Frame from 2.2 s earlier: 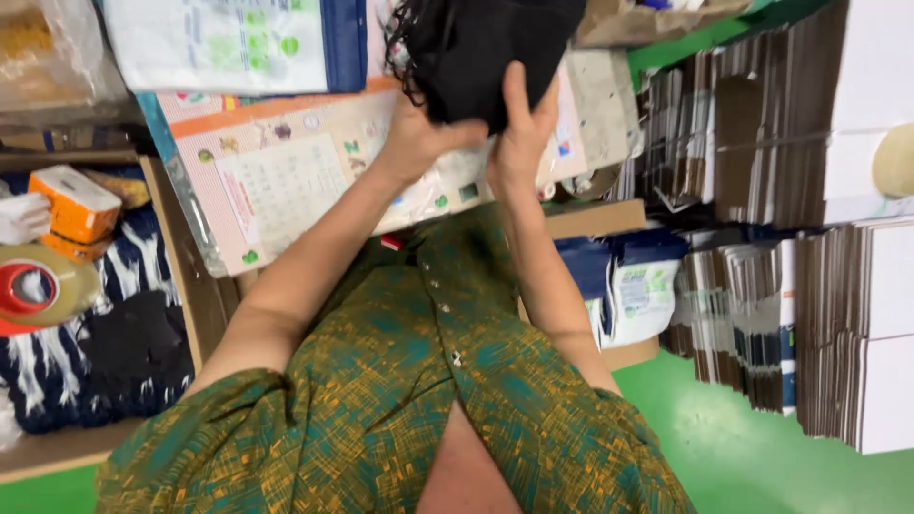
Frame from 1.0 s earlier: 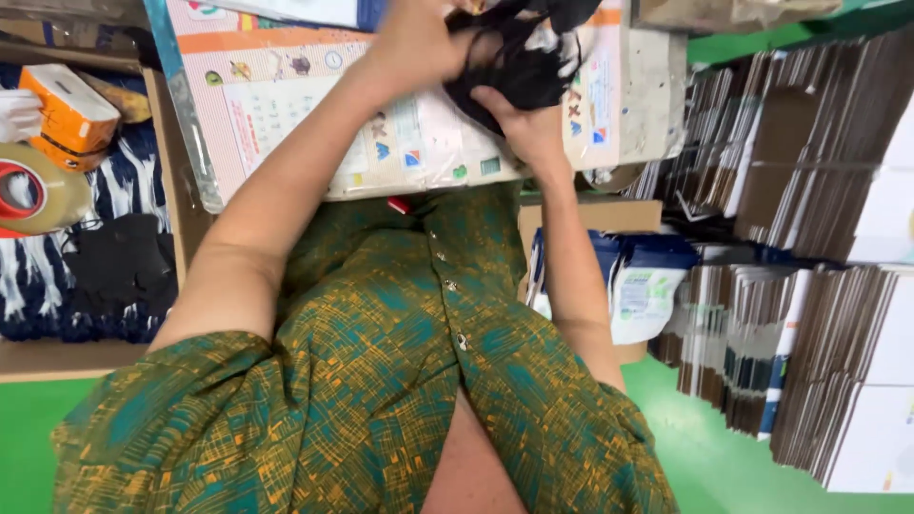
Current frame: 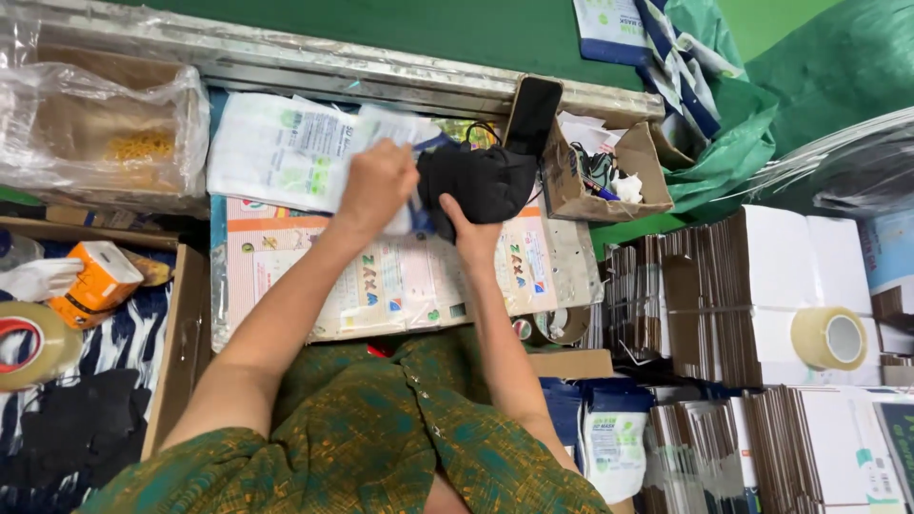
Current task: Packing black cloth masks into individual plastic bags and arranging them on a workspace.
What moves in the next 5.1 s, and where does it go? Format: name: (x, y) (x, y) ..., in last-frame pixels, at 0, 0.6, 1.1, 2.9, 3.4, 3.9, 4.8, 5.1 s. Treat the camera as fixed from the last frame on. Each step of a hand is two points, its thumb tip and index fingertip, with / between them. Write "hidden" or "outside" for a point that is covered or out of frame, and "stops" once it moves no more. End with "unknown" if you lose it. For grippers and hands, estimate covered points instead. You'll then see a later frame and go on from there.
stack of black masks: (478, 186) (496, 231) hidden hidden hidden hidden hidden hidden
stack of black masks: hidden hidden hidden (403, 155) (550, 230) (432, 199) (441, 253) (459, 270)
white and blue plastic bag: (393, 164) (475, 241) (490, 219) hidden hidden hidden hidden hidden
left hand: (410, 168)/(411, 162) (476, 243)/(478, 178) (476, 227)/(482, 198) (413, 140)/(399, 152) (420, 216)/(416, 186) (417, 229)/(406, 200) (438, 268)/(424, 205) (444, 275)/(445, 245)
right hand: (449, 197)/(461, 181) (487, 241)/(495, 239) (490, 239)/(490, 220) (530, 175)/(552, 139) (547, 225)/(557, 207) (475, 224)/(508, 206) (441, 268)/(469, 228) (450, 282)/(481, 236)

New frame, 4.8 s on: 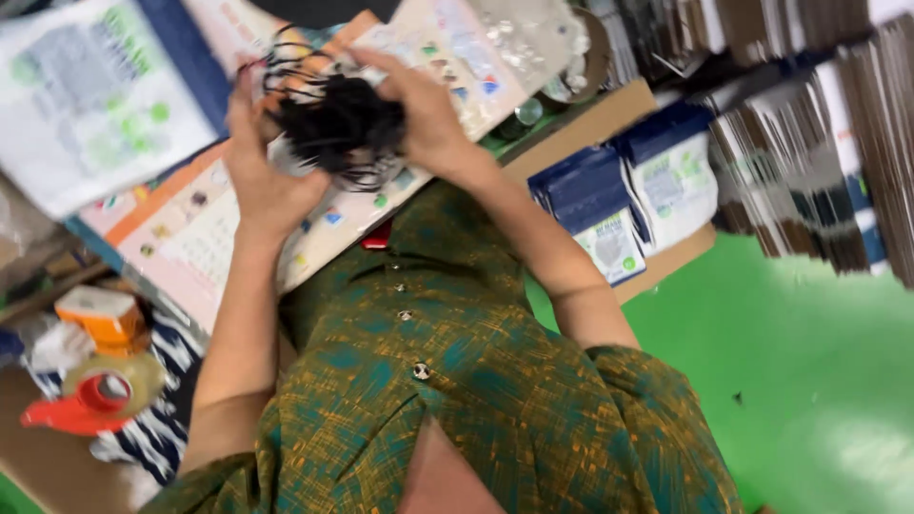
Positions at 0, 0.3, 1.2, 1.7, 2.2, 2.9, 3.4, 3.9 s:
stack of black masks: (337, 121) (379, 124) (310, 55) (238, 96) (347, 50) hidden hidden hidden
white and blue plastic bag: (103, 103) (103, 103) (90, 93) (96, 62) (255, 114) (247, 125) (270, 144) (249, 154)
left hand: (344, 146)/(250, 76) (366, 143)/(341, 101) (215, 56)/(204, 54) (217, 62)/outside (317, 117)/outside (342, 94)/(326, 52) (351, 103)/(344, 89) (340, 90)/(332, 78)
right hand: (357, 134)/(357, 51) (382, 143)/(378, 57) (318, 113)/(323, 62) (288, 102)/(248, 45) (366, 101)/(376, 77) (362, 82)/(350, 61) (380, 88)/(389, 84) (363, 74)/(378, 79)

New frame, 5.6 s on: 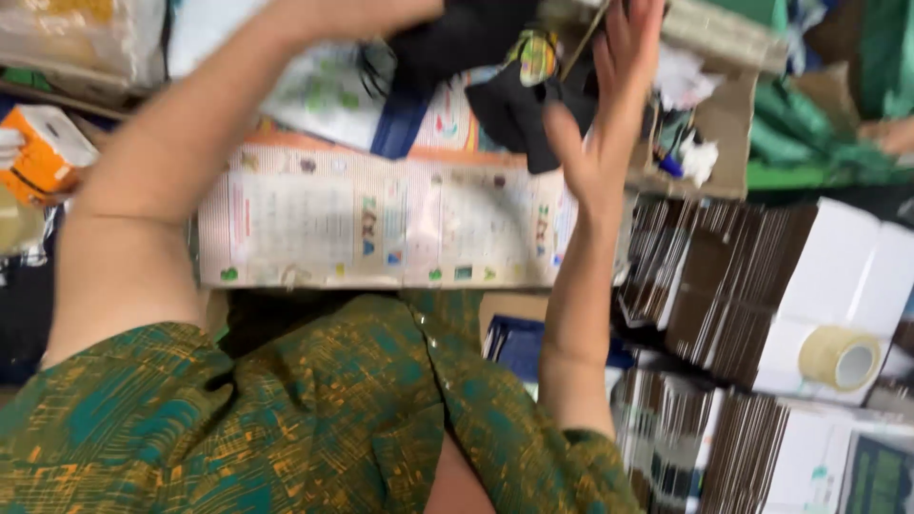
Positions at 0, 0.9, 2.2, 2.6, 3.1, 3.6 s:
stack of black masks: (450, 36) (492, 157) (538, 167) (496, 151) (474, 142) (457, 132)
white and blue plastic bag: (326, 97) (326, 97) (326, 97) (364, 54) (394, 71) (611, 142)
left hand: (449, 42)/(437, 49) (475, 179)/(475, 162) unknown
right hand: (563, 105)/(648, 11) (515, 185)/(560, 155) (517, 179)/(544, 160) (482, 165)/(495, 147) (468, 164)/(473, 143) (477, 153)/(500, 114)

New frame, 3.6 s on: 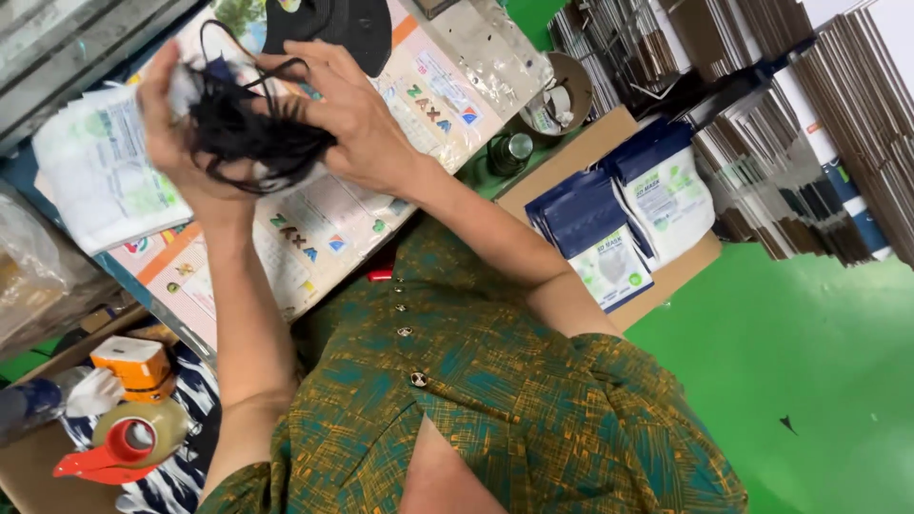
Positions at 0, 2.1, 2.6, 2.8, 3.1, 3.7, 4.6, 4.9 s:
stack of black masks: hidden hidden hidden hidden hidden (385, 104) (381, 199) (371, 150)
white and blue plastic bag: (207, 79) (311, 12) outside outside (354, 4) stops
left hand: (254, 119)/(192, 55) outside unknown
right hand: (303, 127)/(269, 77) (426, 17)/outside outside outside (244, 66)/outside (397, 74)/(399, 43) (375, 207)/(352, 141) (379, 196)/(359, 151)

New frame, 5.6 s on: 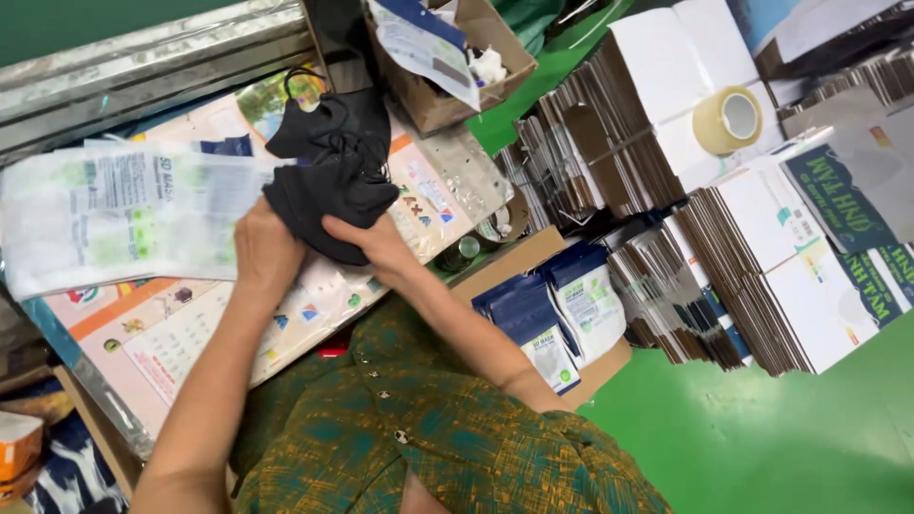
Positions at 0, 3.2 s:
white and blue plastic bag: (179, 214) (478, 90)
left hand: (289, 208)/(285, 204) (246, 164)/(257, 162)
right hand: (327, 229)/(331, 194) (384, 159)/(385, 115)

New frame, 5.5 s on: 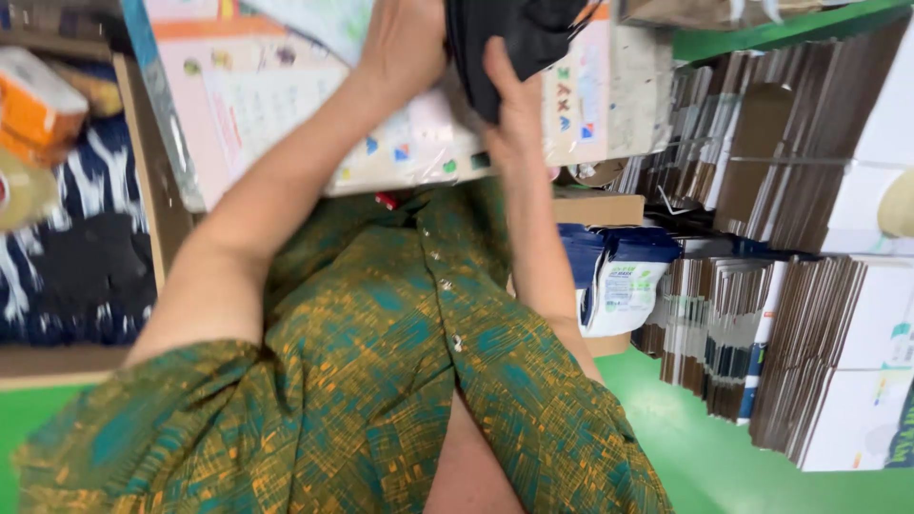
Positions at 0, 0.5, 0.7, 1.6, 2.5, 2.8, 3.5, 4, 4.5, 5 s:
stack of black masks: (514, 43) (461, 65) (460, 96) hidden hidden hidden hidden hidden hidden hidden
stack of black masks: hidden hidden hidden hidden hidden hidden hidden outside (461, 77) (456, 117)
white and blue plastic bag: (336, 29) outside outside (490, 92) (581, 41) outside outside stops
left hand: (434, 29)/(441, 15) (456, 5)/outside (462, 14)/outside (505, 96)/(501, 67) (571, 8)/(549, 2) unknown
right hand: (488, 48)/(500, 21) (470, 74)/(500, 27) (474, 86)/(494, 48) (522, 102)/(528, 80) (561, 114)/(710, 63) (750, 4)/(902, 1) outside (575, 1)/outside (482, 94)/(566, 26) (447, 123)/(464, 65)

